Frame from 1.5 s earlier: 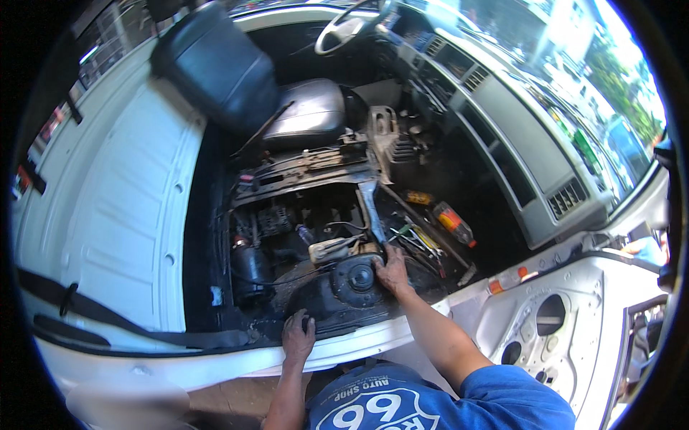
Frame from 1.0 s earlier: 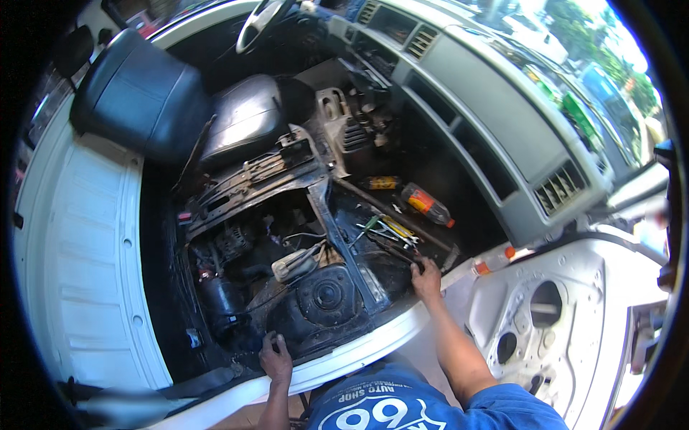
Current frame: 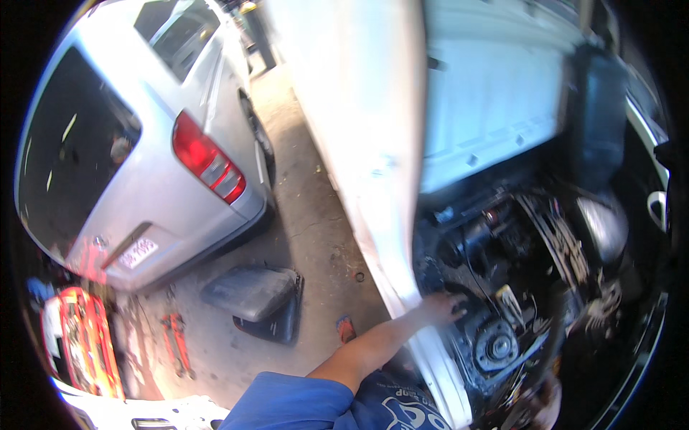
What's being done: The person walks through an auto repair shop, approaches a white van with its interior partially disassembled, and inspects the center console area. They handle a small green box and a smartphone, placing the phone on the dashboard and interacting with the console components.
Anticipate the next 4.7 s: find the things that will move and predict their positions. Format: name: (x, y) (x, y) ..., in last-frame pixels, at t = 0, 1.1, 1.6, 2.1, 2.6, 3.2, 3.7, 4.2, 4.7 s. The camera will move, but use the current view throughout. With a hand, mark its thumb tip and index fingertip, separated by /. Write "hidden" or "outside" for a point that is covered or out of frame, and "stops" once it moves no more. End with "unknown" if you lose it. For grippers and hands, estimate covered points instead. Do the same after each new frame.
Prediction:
long metal jack handle: (553, 344) (308, 274) (194, 310) (169, 343) (148, 327) (144, 313) (143, 307) hidden hidden
left hand: (462, 313)/(461, 299) (253, 385)/(254, 388) (287, 398)/(288, 403) (277, 383)/(284, 387) (228, 368)/(235, 369) (192, 406)/(196, 407) (177, 351)/(185, 353) (171, 329)/(179, 329) (167, 339)/(174, 338)
right hand: (525, 389)/(530, 368) (317, 276)/(322, 275) (205, 316)/(209, 311) (181, 344)/(185, 343) (157, 323)/(158, 319) (151, 308)/(151, 302) (150, 301)/(150, 300) (139, 316)/(139, 315) (138, 318)/(137, 318)

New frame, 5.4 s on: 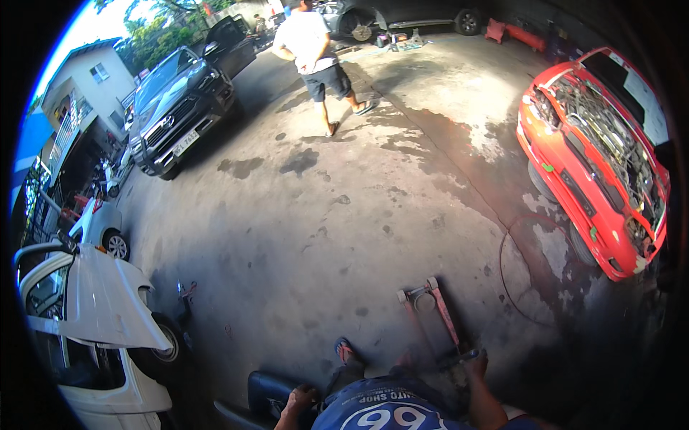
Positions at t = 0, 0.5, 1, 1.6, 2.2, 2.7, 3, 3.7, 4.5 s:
left hand: (316, 392)/(313, 390) (306, 392)/(308, 392) (264, 391)/(266, 392) (131, 350)/(133, 347) (108, 310)/(108, 305) (123, 349)/(120, 346) (123, 370)/(121, 369) (128, 380)/(129, 383) (97, 359)/(101, 356)
right hand: (462, 362)/(480, 352) (429, 333)/(440, 322) (306, 301)/(309, 298) (194, 340)/(193, 331) (199, 344)/(204, 335) (197, 354)/(206, 350) (151, 334)/(155, 329) (80, 311)/(77, 307) (81, 340)/(80, 338)

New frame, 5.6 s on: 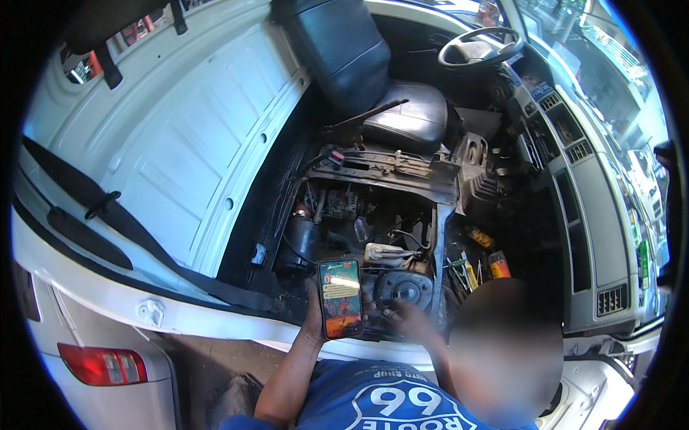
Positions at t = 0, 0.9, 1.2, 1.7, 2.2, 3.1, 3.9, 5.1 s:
black smartphone: (340, 298) (353, 302) (354, 300) (358, 301) (363, 300) (369, 303) (373, 302) (475, 268)
left hand: (299, 281)/(358, 286) (321, 282)/(364, 283) (323, 282)/(363, 283) (328, 282)/(368, 282) (336, 279)/(375, 281) (342, 284)/(377, 286) (342, 282)/(378, 286) (391, 270)/(392, 272)
right hand: (387, 314)/(389, 305) (372, 344)/(361, 331) (372, 345)/(361, 334) (368, 337)/(359, 319) (367, 323)/(386, 281) (372, 307)/(391, 277) (370, 315)/(395, 280) (467, 284)/(461, 276)

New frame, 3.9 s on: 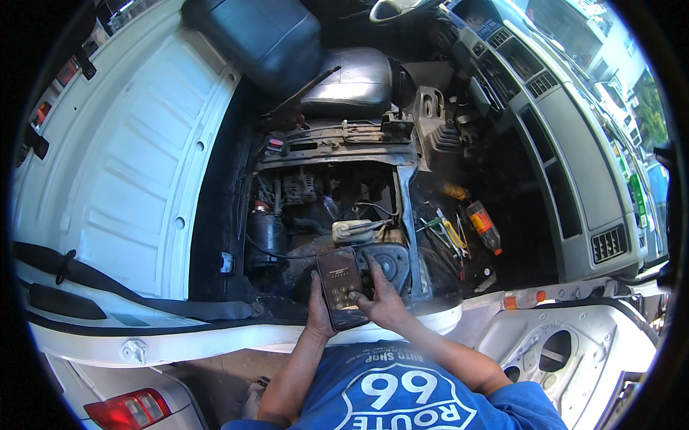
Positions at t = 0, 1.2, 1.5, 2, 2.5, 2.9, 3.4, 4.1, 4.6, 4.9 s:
black smartphone: (341, 288) (450, 226) (452, 176) (410, 133) stops
left hand: (312, 270)/(352, 265) (363, 244)/(367, 245) (309, 286)/(296, 279) (309, 292)/(295, 284) (308, 293)/(295, 285) (308, 293)/(294, 286) (308, 293)/(294, 285) (309, 288)/(298, 279) (316, 283)/(308, 280) (319, 288)/(310, 278)
right hand: (349, 298)/(368, 256) (448, 242)/(441, 236) (450, 191)/(436, 188) (413, 146)/(407, 142) (415, 146)/(408, 140) (414, 148)/(410, 146) (415, 157)/(415, 147) (459, 194)/(461, 180) (630, 200)/(644, 194) (623, 207)/(633, 199)

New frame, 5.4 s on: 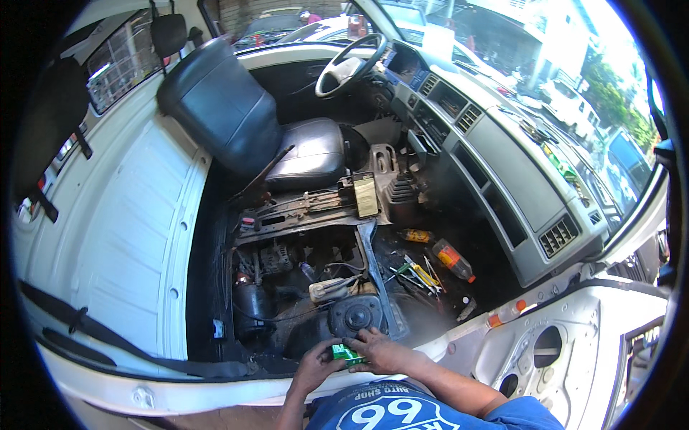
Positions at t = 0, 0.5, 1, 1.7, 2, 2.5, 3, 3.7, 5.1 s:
green cigarette pack: (346, 354) (359, 358) (364, 364) (364, 345) (368, 357) (369, 349) (369, 347) (369, 357) (374, 356)
left hand: (345, 360)/(340, 344) (364, 372)/(352, 351) (367, 381)/(358, 355) (353, 352)/(348, 340) (347, 352)/(348, 349) (350, 343)/(346, 330) (368, 354)/(349, 329) (368, 360)/(360, 344) (376, 359)/(367, 344)
right hand: (352, 372)/(345, 343) (373, 375)/(366, 351) (381, 377)/(372, 355) (377, 348)/(372, 350) (375, 350)/(368, 348) (376, 346)/(367, 338) (376, 344)/(368, 338) (378, 348)/(372, 337) (383, 348)/(379, 338)

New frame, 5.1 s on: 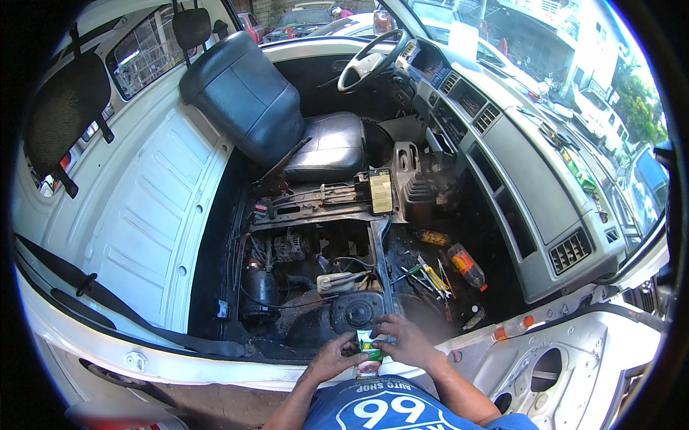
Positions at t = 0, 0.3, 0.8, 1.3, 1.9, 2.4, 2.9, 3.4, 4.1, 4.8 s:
green cigarette pack: (368, 354) (363, 349) (353, 358) stops
left hand: (367, 357)/(363, 341) (360, 351)/(355, 328) (348, 355)/(345, 345) (348, 354)/(337, 346) (349, 353)/(339, 346) (347, 352)/(338, 344) (346, 355)/(336, 346) (348, 353)/(338, 344) (348, 352)/(339, 343) (337, 352)/(329, 341)
right hand: (376, 347)/(374, 336) (380, 334)/(378, 322) (403, 235)/(409, 225) (384, 218)/(392, 210) (388, 217)/(395, 206) (391, 216)/(394, 204) (388, 216)/(394, 203) (388, 218)/(394, 205) (397, 200)/(395, 200) (400, 179)/(393, 179)

